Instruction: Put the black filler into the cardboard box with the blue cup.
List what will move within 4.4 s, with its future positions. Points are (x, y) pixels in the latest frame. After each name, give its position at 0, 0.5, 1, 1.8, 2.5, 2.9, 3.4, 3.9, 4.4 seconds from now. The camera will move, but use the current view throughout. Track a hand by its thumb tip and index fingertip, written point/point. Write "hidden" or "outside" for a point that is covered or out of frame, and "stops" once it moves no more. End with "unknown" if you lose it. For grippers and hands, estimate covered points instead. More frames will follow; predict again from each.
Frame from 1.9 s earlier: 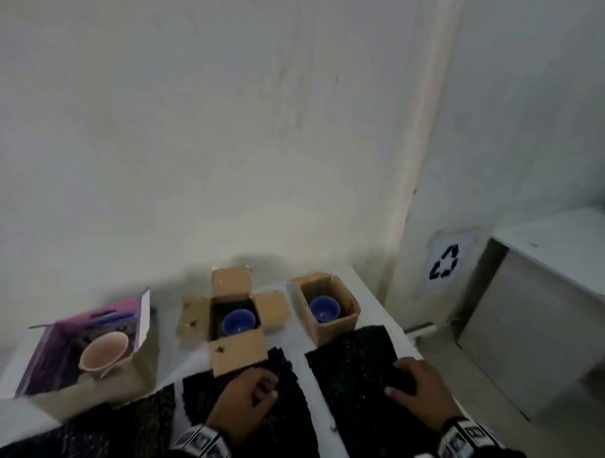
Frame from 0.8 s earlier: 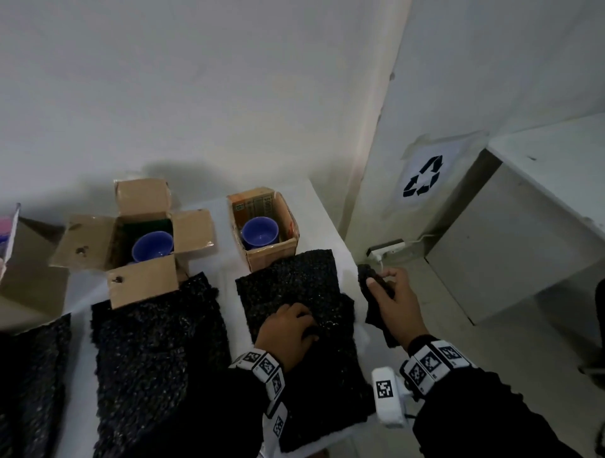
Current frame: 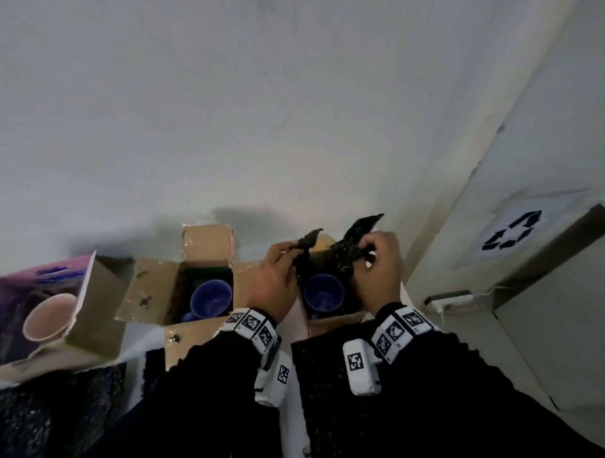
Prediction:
black filler piece: (352, 244) (331, 265) (334, 263) (331, 266) hidden hidden hidden hidden hidden
black filler piece: (304, 255) (313, 271) (315, 268) (308, 269) hidden hidden hidden hidden hidden
black filler piece: hidden hidden hidden hidden (390, 370) (432, 390) (417, 364) (364, 289) (351, 295)
black filler piece: hidden hidden hidden hidden (347, 372) (347, 372) (348, 375) (304, 321) (297, 316)
left hand: (294, 271)/(300, 254) (307, 290)/(302, 281) (312, 268)/(301, 279) (318, 284)/(300, 294) (337, 384)/(336, 371) (367, 453)/(350, 390) (336, 394)/(345, 375) (280, 332)/(290, 304) (273, 321)/(284, 299)
right hand: (365, 261)/(360, 248) (335, 278)/(344, 278) (343, 283)/(345, 282) (341, 290)/(347, 281) (381, 451)/(378, 393) (426, 379)/(426, 373) (426, 366)/(432, 344) (378, 295)/(361, 282) (346, 306)/(354, 312)

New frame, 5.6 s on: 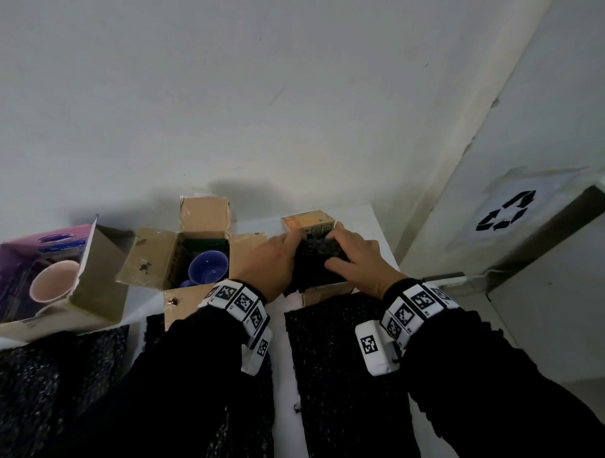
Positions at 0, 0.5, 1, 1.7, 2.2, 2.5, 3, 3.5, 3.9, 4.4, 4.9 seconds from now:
black filler piece: (314, 263) (320, 283) (321, 279) (312, 281) (312, 288) (312, 285) (312, 286) (317, 283) stops
left hand: (300, 256)/(300, 244) (312, 278)/(304, 286) (312, 276)/(309, 271) (300, 277)/(294, 262) (306, 302)/(304, 297) (299, 298)/(301, 290) (292, 296)/(303, 285) (294, 298)/(294, 292) (296, 296)/(297, 285) (304, 293)/(299, 284) (322, 336)/(316, 324)
right hand: (326, 257)/(324, 250) (336, 276)/(324, 277) (332, 268)/(330, 266) (324, 280)/(310, 271) (317, 287)/(319, 292) (319, 282)/(310, 276) (320, 280)/(319, 286) (325, 270)/(326, 268) (324, 276)/(333, 273) (322, 286)/(342, 290) (355, 358)/(364, 328)

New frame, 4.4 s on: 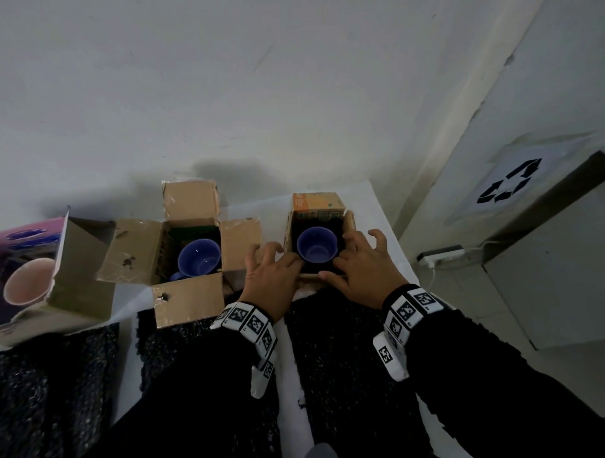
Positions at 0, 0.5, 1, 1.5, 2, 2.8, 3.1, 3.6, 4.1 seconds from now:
black filler piece: (342, 349) (342, 349) (357, 329) (357, 338) (339, 292) (299, 240) stops
left hand: (304, 280)/(298, 270) (325, 325)/(318, 312) (353, 353)/(340, 334) (334, 362)/(328, 339) (335, 320)/(309, 300) (296, 280)/(302, 262) (302, 279)/(301, 273) (291, 271)/(294, 257) (298, 274)/(299, 271)
right hand: (322, 272)/(343, 274) (360, 344)/(368, 313) (373, 318)/(395, 328) (377, 341)/(379, 339) (371, 293)/(363, 287) (313, 230)/(302, 229) (312, 237)/(295, 227) (317, 232)/(304, 221) (313, 245)/(303, 234)

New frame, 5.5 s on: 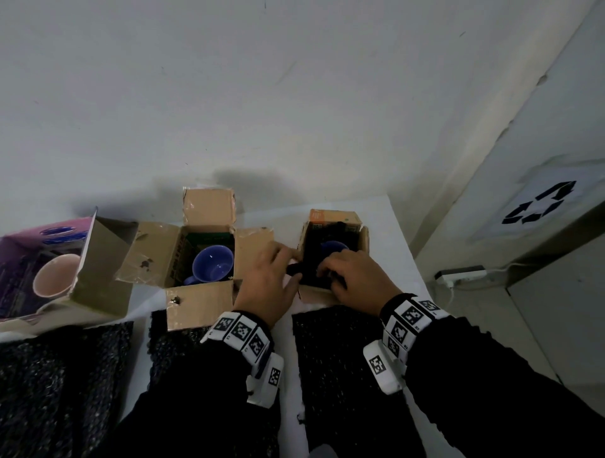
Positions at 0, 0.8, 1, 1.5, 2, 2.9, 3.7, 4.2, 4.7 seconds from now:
black filler piece: (347, 378) (347, 378) (347, 378) (347, 378) (347, 378) (347, 378) (347, 378) (351, 332) (354, 282)
left hand: (298, 275)/(299, 262) (293, 303)/(299, 293) (285, 297)/(299, 291) (298, 291)/(305, 274) (301, 284)/(302, 273) (310, 296)/(304, 292) (325, 381)/(330, 326) (324, 349)/(325, 338) (322, 297)/(327, 279)
right hand: (336, 281)/(319, 276) (345, 261)/(328, 247) (331, 258)/(317, 229) (334, 255)/(322, 250) (323, 259)/(306, 249) (350, 251)/(346, 245) (368, 366)/(358, 353) (362, 390)/(364, 353) (365, 284)/(356, 296)

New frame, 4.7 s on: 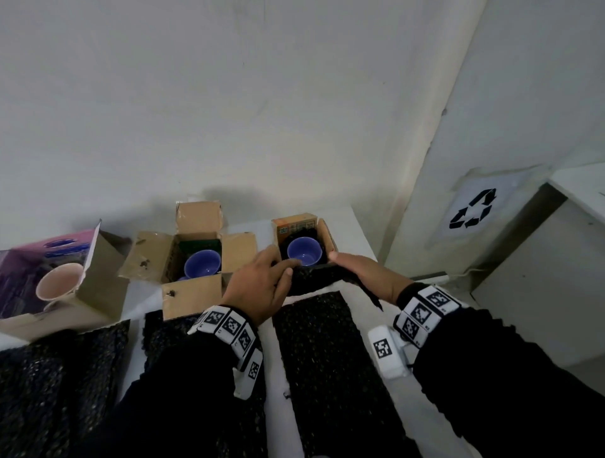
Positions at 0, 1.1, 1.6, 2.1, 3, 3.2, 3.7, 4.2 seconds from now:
black filler piece: (326, 278) (326, 248) (325, 262) (328, 262) (325, 264) (326, 258) hidden hidden
left hand: (293, 268)/(298, 260) (320, 273)/(312, 280) (317, 278)/(305, 275) (315, 275)/(303, 274) (307, 266)/(305, 266) (299, 242)/(307, 230) (308, 246)/(318, 238) (304, 245)/(313, 238)
right hand: (326, 259)/(322, 272) (322, 246)/(320, 240) (327, 246)/(322, 240) (325, 238)/(319, 238) (322, 241)/(319, 242) (323, 251)/(329, 251) (323, 264)/(331, 273) (322, 264)/(324, 267)

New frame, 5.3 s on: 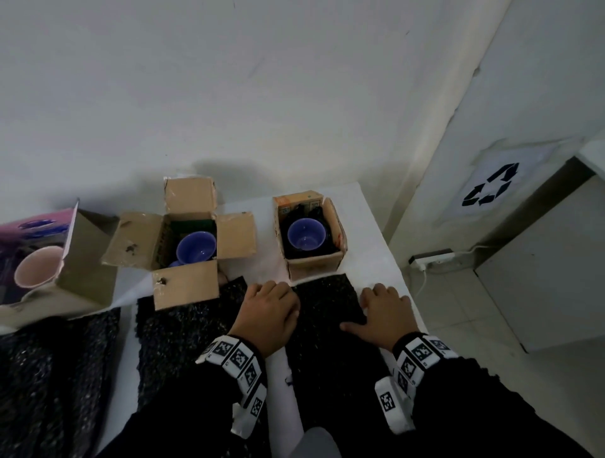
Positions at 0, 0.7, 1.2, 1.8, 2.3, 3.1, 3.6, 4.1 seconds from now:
small cardboard box with blue cup: (309, 235) (309, 235) (309, 235) (309, 235) (312, 249) (311, 252) (312, 292) (308, 293)
long black filler sheet: (336, 359) (330, 306) (321, 200) (309, 221) (308, 224) (308, 223) (307, 253) (303, 255)
left hand: (297, 313)/(293, 310) (303, 264)/(296, 253) (273, 158)/(262, 142) (276, 243)/(278, 243) (302, 258)/(294, 263) (286, 275)/(289, 274) (288, 310)/(296, 307) (291, 317)/(296, 309)
right hand: (342, 322)/(364, 306) (345, 265)/(352, 248) (338, 146)/(349, 138) (338, 240)/(335, 230) (325, 271)/(324, 256) (347, 266)/(328, 265) (350, 298)/(333, 300) (337, 302)/(329, 300)

